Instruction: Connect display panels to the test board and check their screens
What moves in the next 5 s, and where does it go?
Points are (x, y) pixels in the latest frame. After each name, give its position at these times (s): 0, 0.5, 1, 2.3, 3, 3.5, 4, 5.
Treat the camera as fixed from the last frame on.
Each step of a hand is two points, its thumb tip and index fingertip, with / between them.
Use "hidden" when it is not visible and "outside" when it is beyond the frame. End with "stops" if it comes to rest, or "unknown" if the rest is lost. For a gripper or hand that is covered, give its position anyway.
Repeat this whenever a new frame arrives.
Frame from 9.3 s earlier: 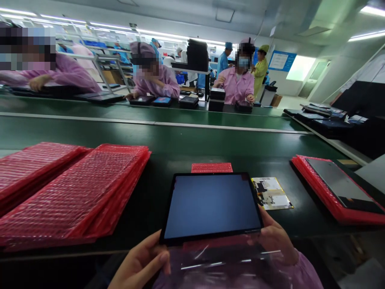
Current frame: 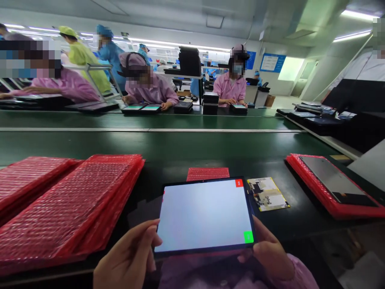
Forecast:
tablet display panel: (205, 215) (205, 219) (205, 221) (206, 217) (210, 214) (217, 197) (213, 203) (213, 203)
gold flex cable: hidden hidden hidden (245, 191) (245, 191) (245, 191) (226, 188) (226, 181)
blue pry tool: hidden hidden hidden (248, 208) (248, 208) (248, 208) (248, 208) (237, 224)
left hand: (156, 227)/(157, 222) (160, 220)/(160, 217) (167, 219)/(164, 215) (182, 208)/(175, 199) (172, 208)/(169, 196) (194, 228)/(200, 215) (215, 205)/(218, 190) (209, 189)/(212, 179)
right hand: (253, 254)/(247, 216) (252, 255)/(248, 217) (253, 257)/(247, 218) (263, 185)/(260, 181) (245, 206)/(240, 199) (230, 228)/(218, 221) (213, 236)/(210, 230) (226, 217)/(228, 223)

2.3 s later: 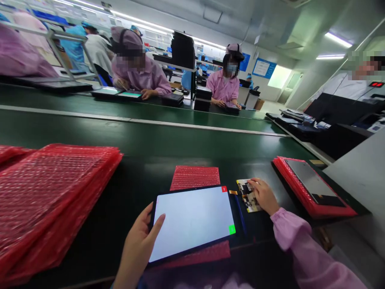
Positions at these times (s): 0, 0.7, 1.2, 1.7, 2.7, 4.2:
tablet display panel: (192, 222) (198, 218) (207, 199) (203, 206) stops
gold flex cable: (233, 193) (233, 193) (233, 193) (214, 189) (213, 182) (212, 184)
blue pry tool: (241, 214) (241, 214) (241, 214) (241, 214) (227, 230) (233, 228)
left hand: (165, 213)/(157, 201) (154, 214)/(150, 199) (178, 235)/(185, 219) (203, 208)/(206, 191) (197, 191)/(200, 180) (199, 192)/(200, 184)
right hand: (251, 187)/(248, 183) (237, 209)/(230, 202) (219, 233)/(206, 226) (198, 242)/(196, 236) (215, 222)/(217, 228) (217, 216)/(222, 225)

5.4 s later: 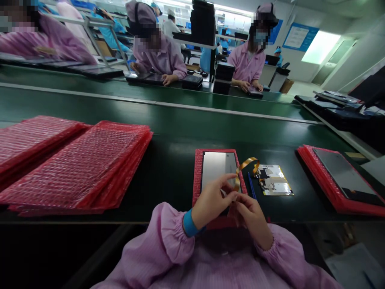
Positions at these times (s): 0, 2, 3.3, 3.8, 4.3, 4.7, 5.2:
gold flex cable: (245, 163) (288, 175) stops
red bubble wrap sleeve: (81, 163) (118, 165) (215, 211) (207, 184) (223, 186) (205, 182) (203, 185)
tablet display panel: hidden (120, 166) (223, 217) (241, 186) (255, 162) (232, 171) (226, 177)
left hand: (235, 194)/(238, 177) (67, 140)/(54, 139) (182, 205)/(162, 209) (160, 175)/(157, 180) (209, 188)/(209, 185) (206, 200)/(205, 192) (204, 218)/(200, 191)
right hand: (232, 200)/(231, 207) (243, 188)/(230, 188) unknown

